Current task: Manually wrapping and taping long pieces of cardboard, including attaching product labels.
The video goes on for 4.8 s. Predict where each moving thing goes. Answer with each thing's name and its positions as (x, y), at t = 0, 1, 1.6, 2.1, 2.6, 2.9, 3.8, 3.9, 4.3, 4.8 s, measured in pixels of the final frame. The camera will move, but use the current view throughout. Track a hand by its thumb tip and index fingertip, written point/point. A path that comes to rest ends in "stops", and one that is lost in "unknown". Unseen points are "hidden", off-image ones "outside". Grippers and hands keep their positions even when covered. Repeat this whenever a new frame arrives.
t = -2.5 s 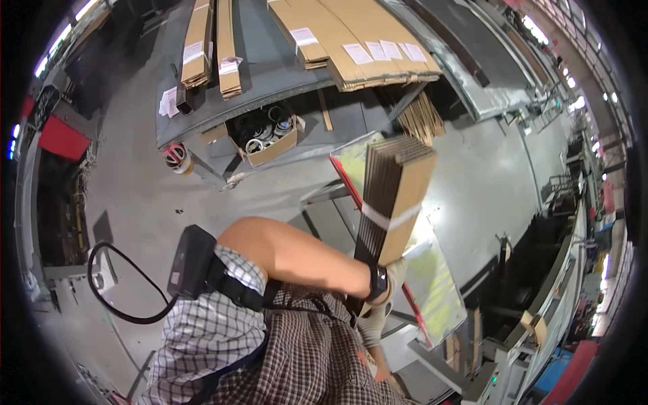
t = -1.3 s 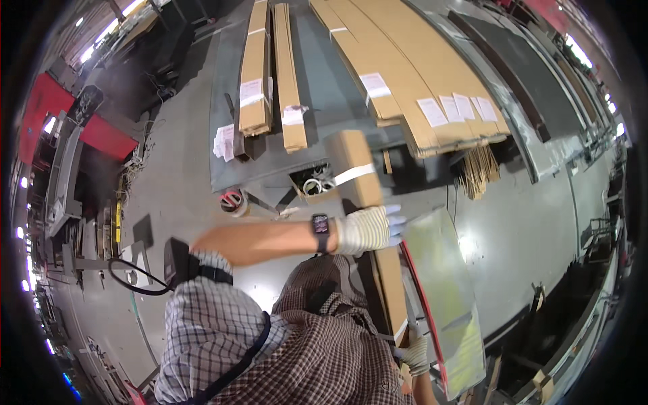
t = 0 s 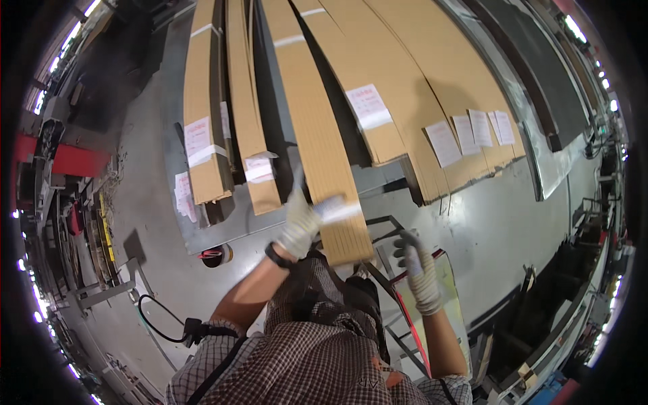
taped bundle of long cardboard strips: (314, 127) (345, 94) stops
stack of long cardboard strips: (405, 101) (405, 101) (411, 119) (418, 126) (414, 123) (418, 126) (435, 106) stops
white product label with red print: (442, 144) (438, 136) (407, 155) (407, 161) (408, 172) (415, 173) (404, 143) stops
white product label with red print: (465, 135) (465, 135) (465, 135) (465, 135) (465, 135) (465, 135) (465, 135) (465, 135) (453, 131) (437, 143)
roll of white tape: hidden hidden hidden hidden hidden hidden (480, 240) (492, 257) (470, 284) (477, 205)
left hand: (343, 200)/(318, 162) (432, 172)/(440, 150) (420, 171)/(407, 168) (422, 175)/(412, 175) (420, 188)/(414, 184) (428, 196)/(417, 190) (468, 235)/(468, 222) (482, 206)/(481, 181) (455, 172)/(455, 142) (449, 192)/(430, 184)
right hand: (408, 246)/(400, 234) (458, 282)/(458, 293) (428, 196)/(413, 193) (438, 194)/(428, 195) (437, 204)/(428, 203) (441, 205)/(433, 211) (483, 246)/(477, 241) (484, 263)/(478, 264) (469, 278)/(467, 290) (472, 209)/(470, 201)

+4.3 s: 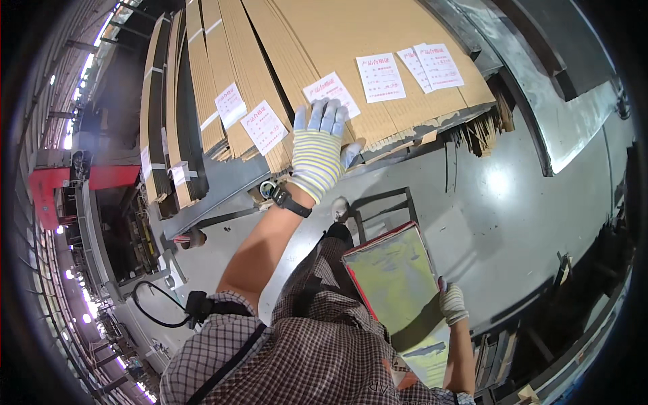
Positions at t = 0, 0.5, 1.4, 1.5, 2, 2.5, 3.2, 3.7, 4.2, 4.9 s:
bundle of long cardboard strips: (294, 71) (294, 71) (330, 150) (334, 154) (318, 166) (318, 166) (334, 168) (341, 165) (341, 161) (357, 182)
white product label with red print: (330, 95) (319, 116) (364, 212) (366, 212) (333, 206) (333, 206) (333, 206) (333, 206) (357, 227) (383, 321)
roll of white tape: (442, 286) (415, 185) (424, 223) (427, 223) (409, 219) (422, 201) (320, 264) (405, 231) (403, 195) (384, 226)
left hand: (356, 145)/(342, 107) (330, 174)/(325, 165) (373, 228)/(373, 218) (368, 241)/(359, 221) (385, 256)/(369, 229) (351, 248)/(350, 248) (330, 257)/(338, 247) (383, 239)/(374, 221) (361, 210)/(361, 203) (333, 256)/(329, 260)
right hand: (440, 278)/(441, 292) (401, 193)/(408, 181) (395, 261)/(412, 232) (409, 260)/(415, 220) (418, 242)/(412, 194) (414, 219)/(426, 212) (371, 251)/(401, 211) (390, 248)/(388, 239) (385, 202)/(392, 188) (378, 243)/(382, 226)

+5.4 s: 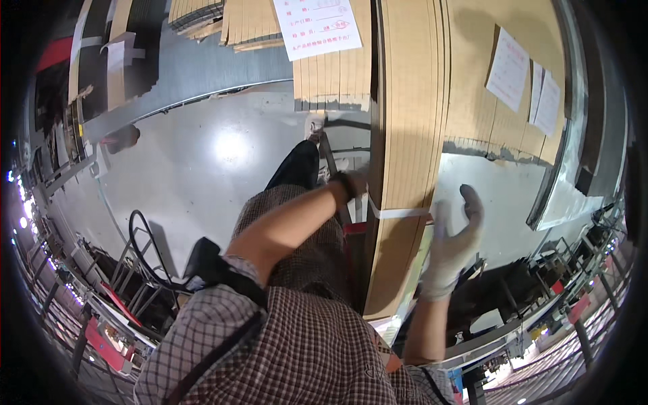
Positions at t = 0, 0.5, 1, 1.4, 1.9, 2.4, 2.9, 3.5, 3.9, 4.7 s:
bundle of long cardboard strips: (407, 152) (405, 153) (408, 159) (403, 163) (405, 244) (405, 244) (405, 225) (404, 256) (409, 268) (377, 248)
white product label with red print: (383, 329) (378, 342) (382, 332) hidden hidden hidden hidden hidden hidden hidden
roll of white tape: (417, 245) (394, 237) (437, 197) (448, 200) (469, 207) (449, 216) (439, 212) (434, 247) (440, 211) hidden
left hand: (389, 184)/(397, 165) (387, 220)/(381, 201) (397, 226)/(390, 189) (394, 231)/(384, 200) (394, 239)/(382, 198) (372, 218)/(369, 210) (403, 211)/(422, 185) (397, 219)/(410, 198) (416, 208)/(434, 195) (348, 306)/(368, 293)
right hand: (420, 210)/(458, 193) (361, 252)/(404, 217) (430, 192)/(430, 190) (410, 196)/(425, 196) (432, 237)/(438, 209) (437, 219)/(443, 214) (376, 235)/(427, 224) (386, 265)/(419, 253) (434, 211)/(437, 209) (358, 367)/(362, 371)

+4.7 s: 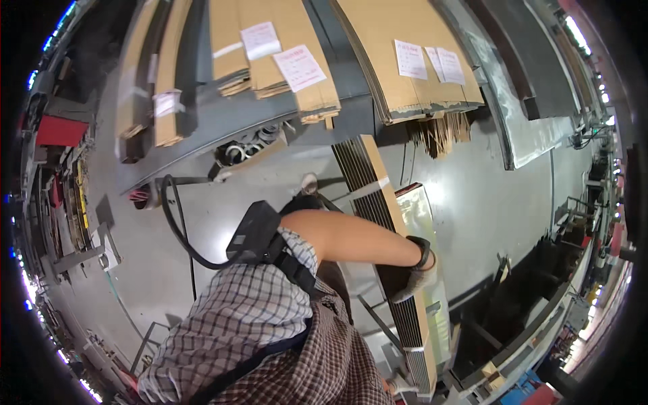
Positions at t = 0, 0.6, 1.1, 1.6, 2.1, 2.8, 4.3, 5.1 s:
bundle of long cardboard strips: (393, 253) (379, 333) (329, 317) (318, 363) (308, 329) (314, 301) (337, 98) (248, 2)
roll of white tape: hidden hidden (350, 315) (370, 345) hidden hidden hidden hidden
left hand: (387, 298)/(401, 287) (329, 332)/(349, 287) (315, 319)/(329, 280) (309, 362)/(322, 327) (307, 339)/(321, 322) (308, 310)/(323, 287) (346, 150)/(359, 148) outside
right hand: (428, 383)/(434, 387) (377, 349)/(418, 322) (301, 327)/(353, 295) (297, 346)/(355, 322) (322, 318)/(325, 300) (337, 281)/(330, 269) (414, 308)/(410, 288) (360, 131)/(362, 126)

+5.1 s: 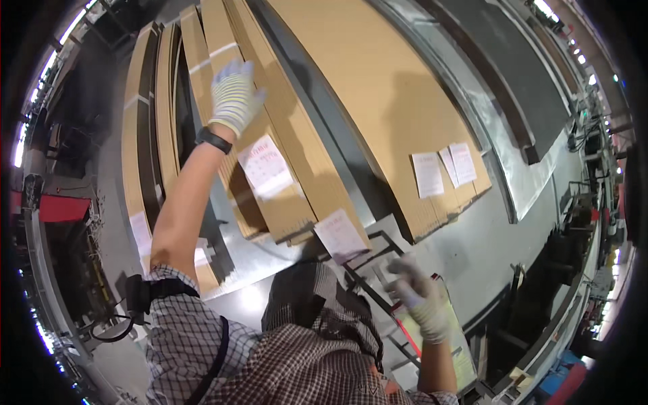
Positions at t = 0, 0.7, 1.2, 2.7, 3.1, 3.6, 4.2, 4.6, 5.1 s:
bundle of long cardboard strips: (248, 127) (297, 212) stops
bundle of long cardboard strips: (370, 116) (370, 116) (389, 157) (419, 223) (419, 223) (409, 216) (413, 221) (417, 236) (425, 241)
white product label with red print: (427, 174) (410, 195) (393, 198) (439, 260) (439, 260) (439, 260) (438, 266) (472, 331) hidden
roll of white tape: hidden hidden hidden (458, 248) (454, 259) (446, 278) (447, 240) (455, 252) (471, 252)
left hand: (261, 85)/(249, 64) (419, 235)/(418, 211) (404, 208)/(392, 203) (409, 267)/(405, 261) (407, 270)/(408, 260) (414, 275)/(409, 266) (428, 251)/(420, 244) (436, 262)/(417, 255) (410, 293)/(406, 296)
right hand: (393, 281)/(391, 266) (447, 287)/(450, 294) (411, 228)/(401, 222) (449, 256)/(450, 250) (433, 281)/(454, 247) (434, 300)/(433, 288) (445, 249)/(442, 245) (439, 269)/(443, 258) (462, 268)/(460, 256)

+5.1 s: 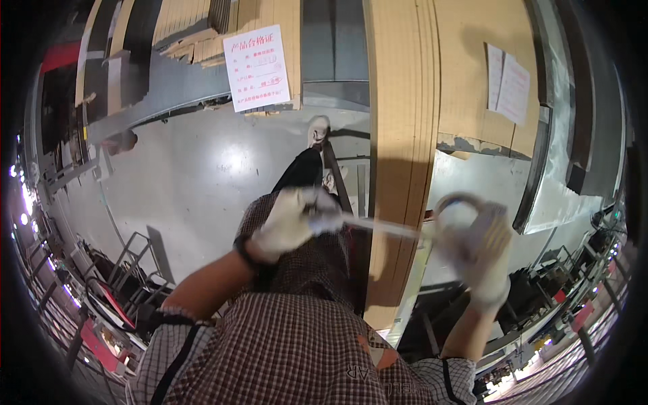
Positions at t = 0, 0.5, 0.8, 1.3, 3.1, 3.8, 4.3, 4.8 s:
bundle of long cardboard strips: (403, 157) (403, 157) (405, 142) (399, 154) (402, 223) (402, 253) (402, 263) (388, 265)
roll of white tape: (461, 223) (412, 223) (385, 223) (440, 193) (437, 211) (424, 241) hidden hidden
left hand: (342, 221)/(335, 221) (379, 180)/(388, 179) (369, 217)/(370, 204) (401, 228)/(386, 178) (390, 211)/(405, 187) (404, 206)/(424, 198) (419, 209)/(422, 196) (373, 298)/(383, 293)
right hand: (435, 236)/(443, 215) (402, 211)/(452, 188) (376, 224)/(439, 197) (430, 194)/(431, 189) (374, 237)/(429, 222) (370, 258)/(395, 243) (456, 217)/(457, 214) (360, 367)/(358, 364)

